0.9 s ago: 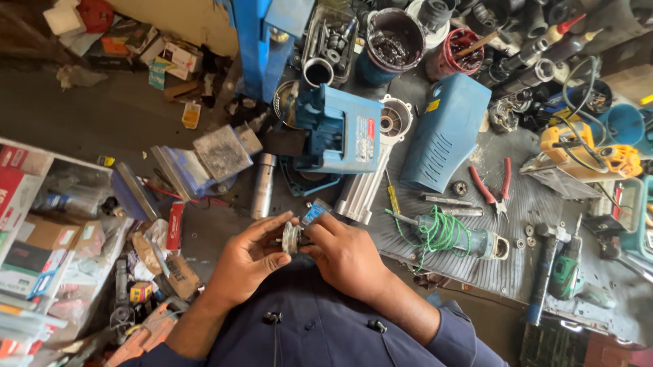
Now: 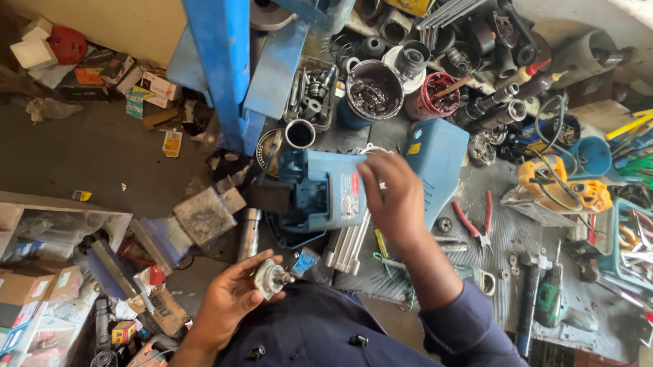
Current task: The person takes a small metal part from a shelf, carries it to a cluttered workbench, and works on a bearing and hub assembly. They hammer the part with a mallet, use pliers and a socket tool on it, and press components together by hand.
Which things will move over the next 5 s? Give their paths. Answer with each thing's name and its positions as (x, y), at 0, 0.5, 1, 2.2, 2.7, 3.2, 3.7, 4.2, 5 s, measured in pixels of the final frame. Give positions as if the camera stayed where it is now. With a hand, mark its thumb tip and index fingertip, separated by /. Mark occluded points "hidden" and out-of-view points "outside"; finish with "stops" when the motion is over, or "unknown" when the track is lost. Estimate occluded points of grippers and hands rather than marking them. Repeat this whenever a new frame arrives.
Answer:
metal bearing hub assembly: (271, 278) (255, 277) (241, 282) (249, 300) (267, 292) (207, 298) (213, 227) stops
shiny silver socket: hidden hidden hidden (416, 161) (307, 276) (244, 288) hidden hidden hidden
left hand: (262, 292)/(269, 253) (242, 286)/(249, 252) (227, 296)/(238, 257) (242, 322)/(243, 274) (272, 318)/(255, 269) (202, 333)/(198, 273) (224, 243)/(216, 201) (222, 242)/(211, 202) (227, 244)/(212, 206)
right hand: (364, 168)/(367, 168) (321, 107)/(311, 99) (323, 107)/(312, 106) (429, 152)/(410, 183) (309, 293)/(298, 268) (235, 306)/(231, 279) (226, 233)/(223, 211) (340, 228)/(356, 219) (306, 106)/(303, 98)

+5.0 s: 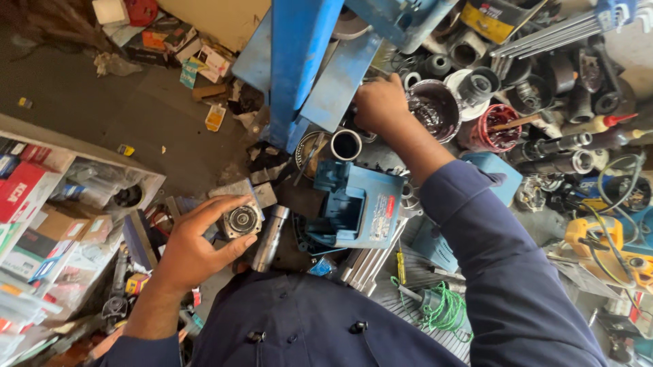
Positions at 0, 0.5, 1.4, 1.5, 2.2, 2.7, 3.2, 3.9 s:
dark steel socket: hidden (362, 218) (493, 308) (515, 312) (475, 260) hidden hidden (274, 206)
small dark bevel gear: (472, 265) (472, 265) (472, 265) (472, 265) (489, 262) (394, 246) (235, 219) (248, 217)
right hand: (356, 115)/(355, 106) (374, 220)/(367, 192) (490, 308)/(491, 297) (508, 312)/(512, 303) (459, 261)/(485, 251) (349, 259)/(351, 216) (242, 241)/(238, 198) (270, 222)/(266, 196)

